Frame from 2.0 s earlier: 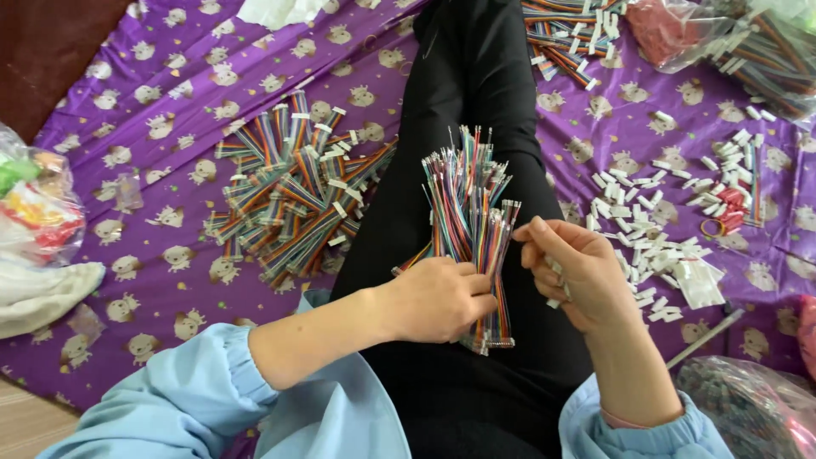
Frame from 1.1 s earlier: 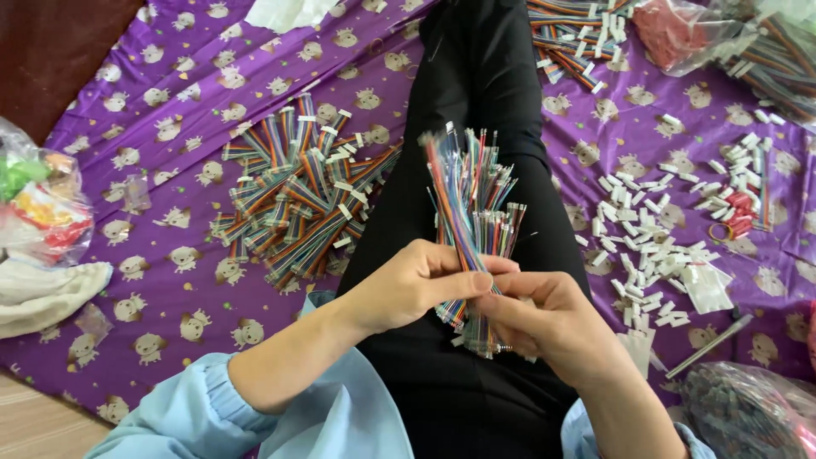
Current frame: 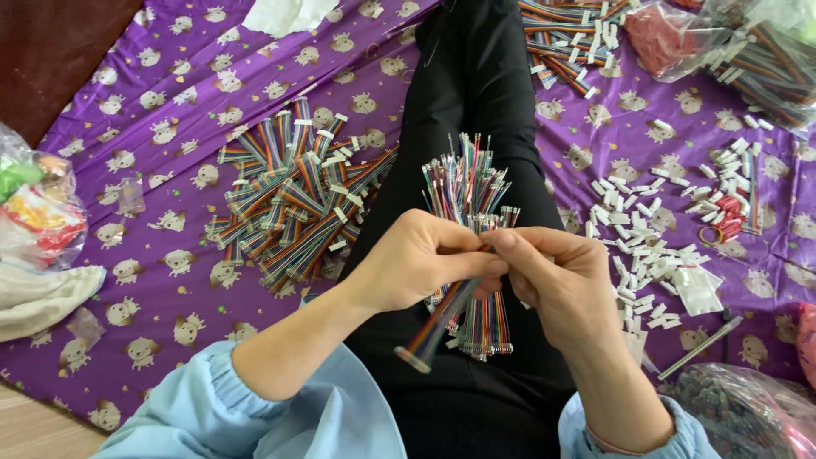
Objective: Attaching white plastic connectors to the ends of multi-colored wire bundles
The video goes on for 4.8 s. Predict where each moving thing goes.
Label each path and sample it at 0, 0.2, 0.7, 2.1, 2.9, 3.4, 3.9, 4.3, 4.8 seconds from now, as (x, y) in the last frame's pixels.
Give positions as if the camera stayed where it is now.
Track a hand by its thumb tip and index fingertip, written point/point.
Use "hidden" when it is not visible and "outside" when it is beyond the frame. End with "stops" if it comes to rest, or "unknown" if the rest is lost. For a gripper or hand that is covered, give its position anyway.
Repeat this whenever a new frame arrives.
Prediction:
multi-colored wire ribbon: (449, 306) (445, 307) (441, 304) (438, 304) (432, 292) (418, 282) (413, 288) (424, 292) (428, 273)
handful of white plastic connectors: hidden (523, 307) hidden (518, 310) (521, 296) (512, 275) (505, 290) (512, 294) (530, 285)
white plastic connector: hidden hidden hidden hidden hidden hidden (478, 254) (489, 261) (495, 253)
left hand: (499, 268)/(499, 268) (496, 275)/(500, 272) (488, 279)/(490, 271) (482, 280)/(483, 276) (479, 262)/(482, 265) (462, 241)/(465, 248) (465, 261)/(469, 264) (480, 274)/(484, 273) (482, 261)/(484, 262)
right hand: (503, 234)/(490, 231) (511, 235)/(487, 246) (493, 241)/(475, 242) (495, 245)/(469, 249) (515, 225)/(464, 232) (505, 249)/(474, 232) (497, 254)/(469, 238) (488, 259)/(469, 246) (492, 259)/(478, 247)

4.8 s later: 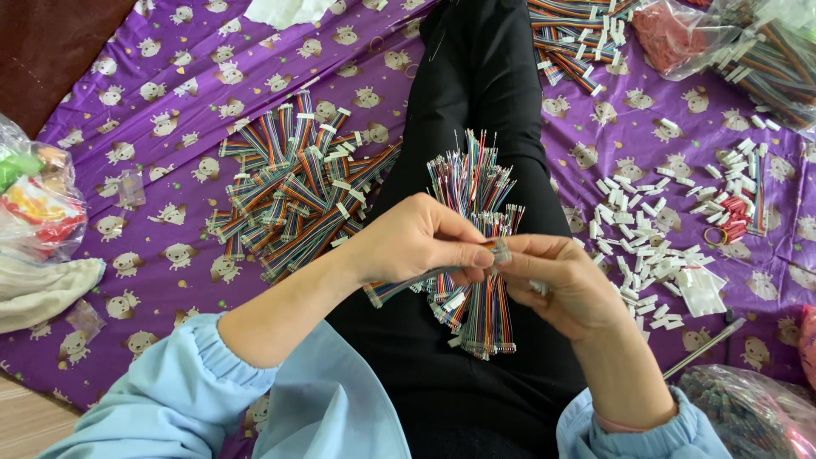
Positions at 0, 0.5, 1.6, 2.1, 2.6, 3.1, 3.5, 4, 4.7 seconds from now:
multi-colored wire ribbon: (433, 272) (447, 220) (418, 233) (412, 232) (408, 232) (410, 235) (411, 235) (405, 239) (417, 233)
handful of white plastic connectors: (537, 286) (557, 229) (555, 241) (550, 243) (540, 244) (542, 247) (539, 249) (534, 249) (537, 229)
white plastic connector: (502, 252) (520, 194) (505, 215) (498, 215) (489, 214) stops
left hand: (490, 261)/(492, 262) (510, 207)/(506, 209) (488, 235)/(483, 232) (483, 234)/(480, 229) (476, 234)/(475, 228) (476, 238)/(477, 233) (478, 241)/(477, 237) (472, 239)/(473, 237) (471, 228)/(474, 242)
right hand: (499, 259)/(485, 246) (521, 200)/(511, 188) (513, 219)/(501, 208) (503, 220)/(496, 207) (498, 215)/(493, 208) (498, 225)/(492, 212) (502, 226)/(494, 215) (491, 228)/(489, 219) (484, 226)/(488, 211)

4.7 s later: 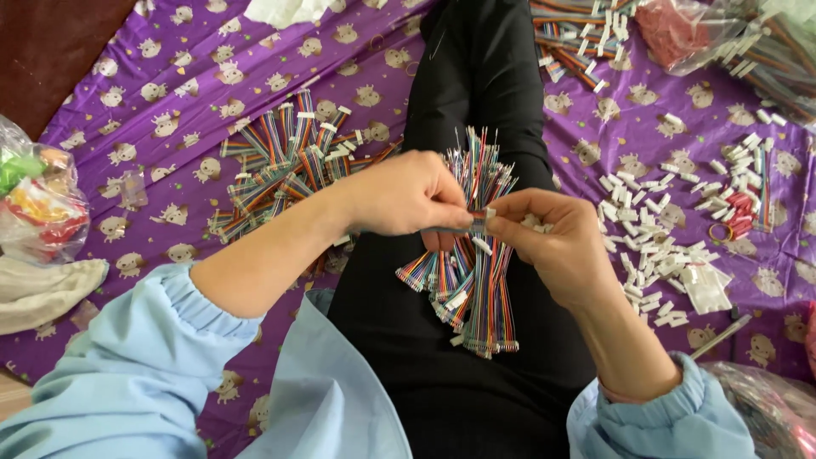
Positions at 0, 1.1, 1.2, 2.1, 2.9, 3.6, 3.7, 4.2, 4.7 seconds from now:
multi-colored wire ribbon: (414, 229) (454, 208) (452, 209) (301, 204) stops
multi-colored wire ribbon: hidden hidden hidden hidden (484, 247) (491, 134) (478, 147) (479, 152) (449, 242)
handful of white plastic connectors: (537, 224) (520, 233) (520, 236) (560, 221) (577, 220) (532, 257) (524, 260) hidden hidden
white plastic connector: (490, 215) (486, 203) (481, 203) (338, 171) stops
left hand: (470, 224)/(473, 238) (469, 216)/(464, 225) (466, 217)/(462, 227) (486, 313)/(496, 312) (505, 290)/(520, 297) (495, 207)/(500, 209) (510, 209)/(520, 214) (498, 168)/(510, 177) (497, 200)/(500, 202)
right hand: (484, 222)/(488, 207) (485, 210)/(488, 205) (482, 212)/(485, 206) (558, 193)/(536, 191) (566, 169)/(536, 197) (502, 229)/(495, 247) (490, 233)/(494, 250) (478, 238)/(489, 266) (520, 183)/(501, 181)

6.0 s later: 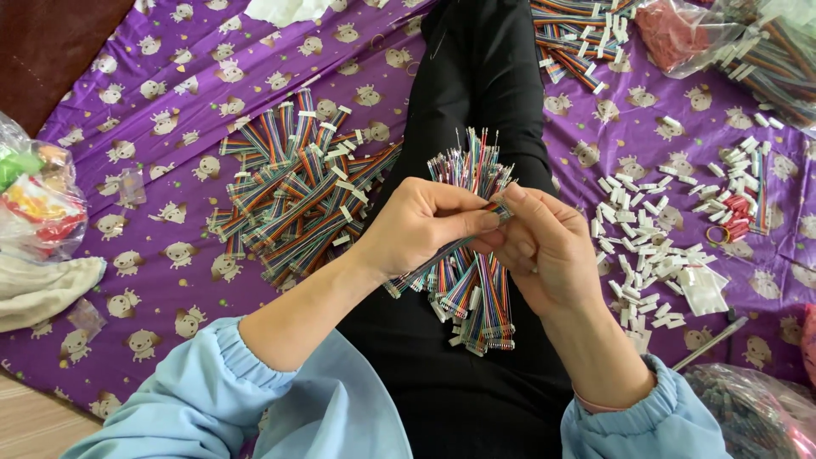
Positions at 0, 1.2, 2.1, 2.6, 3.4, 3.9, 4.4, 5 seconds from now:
multi-colored wire ribbon: (446, 247) (423, 262) (400, 259) (394, 265) (399, 256) (405, 251) (403, 260) (430, 246)
white plastic connector: hidden (487, 292) (488, 321) stops
left hand: (498, 220)/(503, 217) (475, 249)/(479, 247) (465, 265)/(468, 263) (463, 265)/(463, 268) (459, 254)/(457, 270) (463, 237)/(459, 250) (460, 240)/(457, 255) (460, 241)/(452, 258)
right hand: (512, 188)/(495, 197) (484, 235)/(475, 224) (490, 247)/(480, 239) (482, 250)/(480, 238) (476, 249)/(478, 237) (482, 246)/(483, 238) stops

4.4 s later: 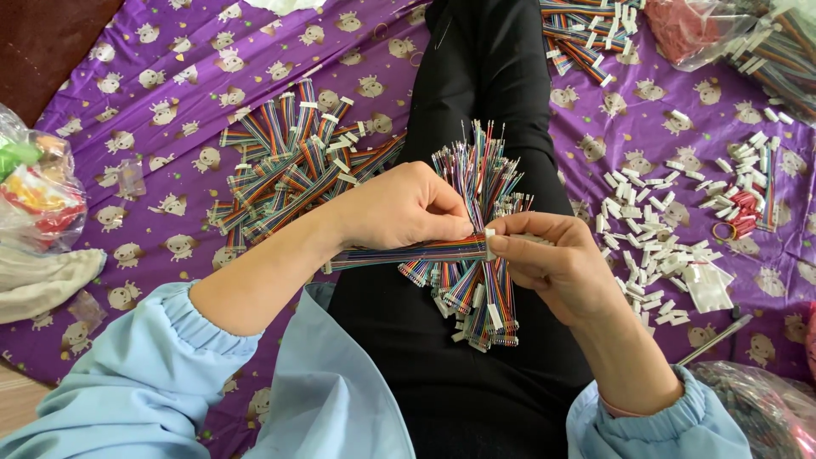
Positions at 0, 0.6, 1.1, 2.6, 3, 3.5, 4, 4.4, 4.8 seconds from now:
multi-colored wire ribbon: (408, 254) (435, 240) (452, 227) (297, 187) stops
multi-colored wire ribbon: hidden hidden hidden hidden (503, 217) (521, 199) (528, 216) (503, 175) (462, 192)
handful of white plastic connectors: (538, 240) (535, 240) (533, 236) (530, 299) (517, 303) (501, 301) (513, 283) (522, 269) (512, 266)
white plastic connector: (490, 242) (494, 232) (495, 222) (345, 170) stops
left hand: (465, 234)/(463, 250) (465, 235)/(457, 253) (477, 228)/(463, 245) (483, 287)/(465, 293) (506, 264)/(488, 258) (499, 239)/(486, 245) (490, 236)/(499, 235) (485, 230)/(506, 242) (479, 188)/(488, 198)
right hand: (492, 244)/(490, 235) (489, 239)/(490, 231) (493, 231)/(494, 225) (493, 311)/(501, 315) (503, 281)/(484, 276) (487, 274)/(466, 274) (484, 269)/(471, 280) (482, 259)/(485, 272) (468, 270)/(472, 271)

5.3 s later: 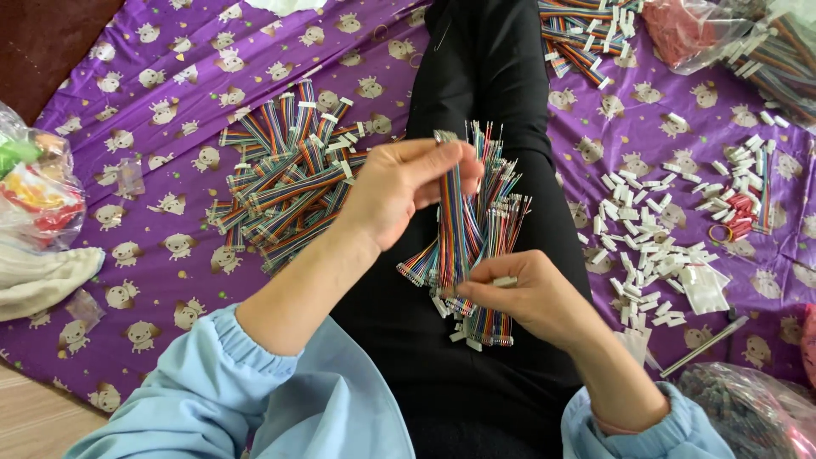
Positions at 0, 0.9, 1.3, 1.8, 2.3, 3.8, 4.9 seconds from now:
multi-colored wire ribbon: (451, 217) (451, 278) (452, 276) (446, 271) (432, 266) (404, 271) (407, 278)
handful of white plastic connectors: (505, 282) hidden hidden hidden (517, 268) (534, 282) (533, 256)
white plastic connector: hidden hidden hidden hidden (491, 230) (485, 258) (484, 250)
left hand: (461, 146)/(475, 157) (497, 245)/(495, 243) (496, 243)/(496, 243) (499, 245)/(496, 244) (484, 242)/(485, 250) (467, 273)/(466, 273) (475, 266)/(478, 274)
right hand: (459, 286)/(458, 292) (504, 205)/(488, 209) (506, 204)/(489, 212) (499, 201)/(483, 206) (505, 240)/(478, 204) (490, 260)/(485, 251) (484, 261)/(489, 248)

